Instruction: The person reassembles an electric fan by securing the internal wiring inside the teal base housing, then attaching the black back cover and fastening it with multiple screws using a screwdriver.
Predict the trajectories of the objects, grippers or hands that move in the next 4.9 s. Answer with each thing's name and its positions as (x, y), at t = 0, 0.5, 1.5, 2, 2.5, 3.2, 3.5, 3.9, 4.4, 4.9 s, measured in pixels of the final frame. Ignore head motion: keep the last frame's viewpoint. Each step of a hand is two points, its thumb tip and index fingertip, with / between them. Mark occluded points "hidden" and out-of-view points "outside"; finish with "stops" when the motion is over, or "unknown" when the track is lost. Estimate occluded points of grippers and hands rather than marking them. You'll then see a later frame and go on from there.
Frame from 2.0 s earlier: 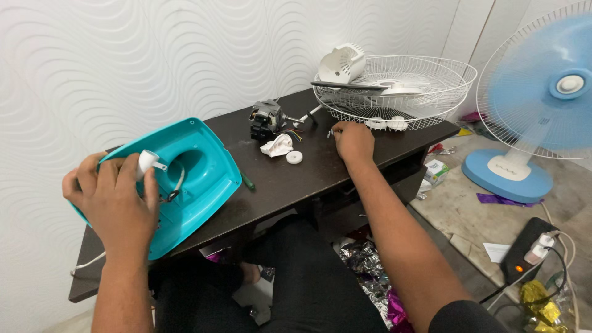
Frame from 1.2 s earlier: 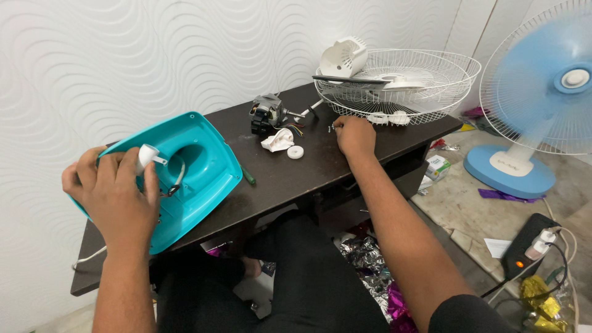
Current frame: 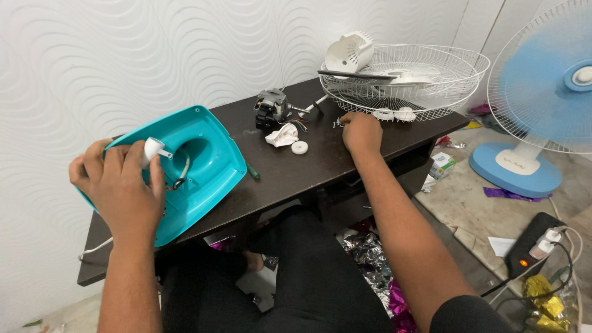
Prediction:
white cylindrical capacitor: (152, 151) (151, 149) (151, 149) (151, 149) (153, 153) (156, 153) (159, 153) (160, 155) (165, 154) (165, 152)
left hand: (155, 160)/(143, 153) (155, 158)/(143, 154) (154, 160)/(144, 153) (156, 157)/(144, 148) (160, 160)/(144, 146) (162, 160)/(149, 149) (164, 161)/(151, 149) (165, 164)/(151, 149) (170, 162)/(156, 147) (170, 161)/(157, 146)
right hand: (347, 124)/(343, 120) (348, 124)/(342, 121) (343, 124)/(339, 120) (341, 131)/(341, 128) (343, 133)/(348, 127) (353, 127)/(357, 131) (352, 116)/(356, 121) (175, 160)/(182, 159) (187, 160)/(192, 159) (184, 162)/(188, 160)

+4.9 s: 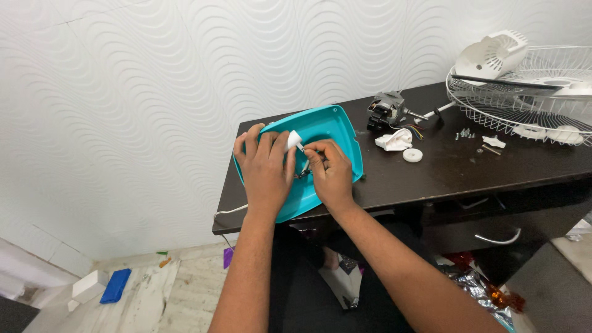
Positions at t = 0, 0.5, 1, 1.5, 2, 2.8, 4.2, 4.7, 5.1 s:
green-handled screwdriver: (364, 176) (364, 176) (364, 176) (364, 176) (364, 176) (364, 176) (364, 176) (373, 160) (379, 148)
right hand: (304, 151)/(307, 150) (305, 150)/(308, 147) (302, 148)/(307, 146) (303, 151)/(305, 144) (301, 150)/(308, 147) (302, 153)/(305, 144) (303, 148)/(305, 145) (312, 148)/(316, 147) (359, 166)/(372, 152)

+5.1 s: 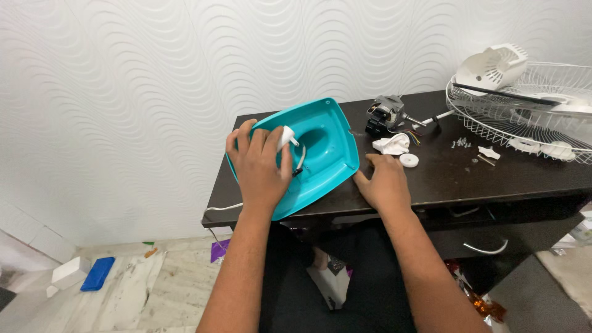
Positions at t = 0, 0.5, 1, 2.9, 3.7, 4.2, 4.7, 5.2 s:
green-handled screwdriver: (374, 152) (382, 139) (330, 160) (327, 164) (325, 161) (326, 160) (328, 159) (331, 158)
left hand: (286, 144)/(281, 129) (292, 146)/(287, 130) (291, 146)/(286, 130) (296, 147)/(292, 129) (297, 147)/(292, 130) (297, 148)/(291, 131) (297, 148)/(292, 130) (298, 148)/(296, 121)
right hand: (354, 169)/(368, 156) (389, 147)/(396, 146) (330, 168)/(331, 153) (321, 161)/(331, 161) (316, 161)/(327, 154) (317, 160)/(328, 156) (319, 160)/(330, 155) (323, 162)/(332, 153)

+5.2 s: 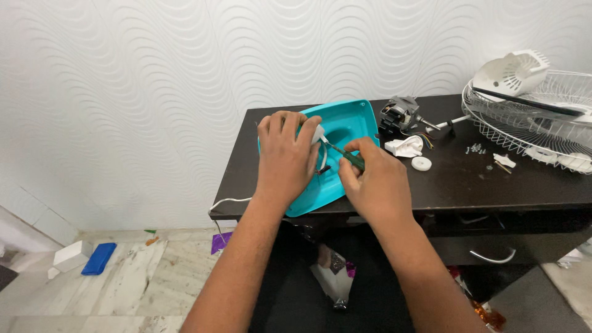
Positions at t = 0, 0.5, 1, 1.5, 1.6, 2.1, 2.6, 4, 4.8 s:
white cylindrical capacitor: (317, 133) (313, 135) (315, 131) (319, 129) (319, 130) (319, 131) (321, 130) (322, 128) (306, 126)
small metal screw: (326, 141) (323, 141) (325, 139) (326, 139) (325, 140) (325, 141) (326, 141) (327, 139) (279, 137)
green-handled screwdriver: (350, 157) (348, 155) (342, 150) (339, 145) (342, 145) (334, 147) (334, 145) (338, 146) (380, 166)
left hand: (317, 144)/(318, 117) (311, 161)/(304, 118) (308, 151)/(304, 119) (310, 145)/(307, 117) (311, 146)/(307, 117) (312, 150)/(305, 120) (317, 151)/(306, 121) (323, 149)/(308, 118) (317, 144)/(292, 115)
right hand: (341, 160)/(351, 152) (345, 160)/(344, 149) (341, 152)/(345, 148) (343, 148)/(347, 147) (347, 145)/(350, 147) (346, 166)/(341, 147) (345, 156)/(344, 148) (346, 148)/(340, 152) (377, 173)/(380, 160)

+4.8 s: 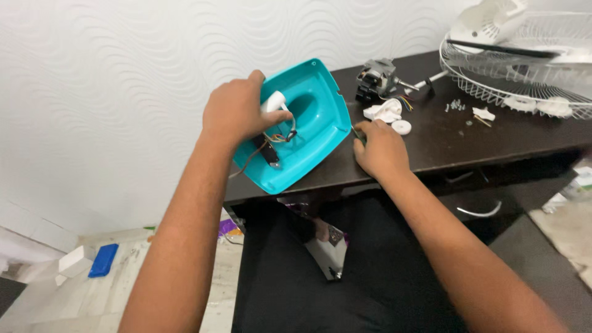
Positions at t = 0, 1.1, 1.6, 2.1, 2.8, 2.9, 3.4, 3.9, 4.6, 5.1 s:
teal fan base housing: (290, 126) (264, 118) (265, 119) (264, 119) (262, 123) (264, 124) (263, 125) (260, 124) (265, 124) (265, 120)
white cylindrical capacitor: (273, 103) (240, 131) stops
green-handled screwdriver: (358, 135) (360, 135) (357, 134) (359, 137) (365, 139) (365, 140) (366, 142) (370, 139) (365, 140) (362, 136)
left hand: (287, 120)/(257, 92) (238, 152)/(212, 111) (252, 147)/(229, 116) (253, 147)/(227, 117) (243, 145)/(227, 120) (243, 144)/(226, 120) (245, 145)/(226, 121) (244, 145)/(222, 123) (247, 162)/(218, 117) (239, 166)/(216, 113)
right hand: (356, 142)/(358, 129) (354, 138)/(362, 130) (355, 138)/(361, 133) (356, 142)/(360, 132) (361, 144)/(365, 133) (360, 144)/(364, 133) (364, 146)/(366, 136) (367, 146)/(370, 136) (363, 145)/(366, 134) (364, 145)/(364, 132)

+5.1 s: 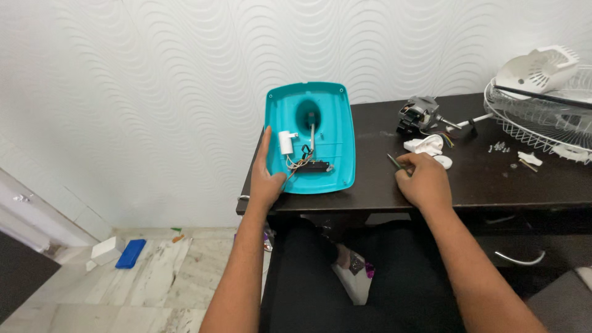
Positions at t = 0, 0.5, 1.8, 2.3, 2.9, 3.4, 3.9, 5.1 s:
teal fan base housing: (310, 139) (310, 143) (331, 160) (332, 153) (339, 155) stops
green-handled screwdriver: (399, 165) (401, 168) (406, 176) stops
black vented back cover: (546, 97) (546, 97) (546, 97) (546, 97) (546, 97) (534, 107) outside (303, 192)
white power cord: (244, 197) hidden (275, 167) (277, 165) (276, 167) (265, 172) (269, 174) hidden
left hand: (280, 178)/(268, 128) (274, 180)/(272, 157) (269, 169)/(268, 169) (274, 168)/(276, 152) (272, 173)/(278, 165) (262, 180)/(265, 171) (262, 182)/(262, 183) (278, 180)/(280, 166)
right hand: (400, 174)/(400, 161) (401, 172)/(404, 162) (374, 127)/(368, 107) (374, 123)/(366, 101) (454, 123)/(469, 93) (555, 120)/(568, 103) outside (283, 262)/(276, 234)

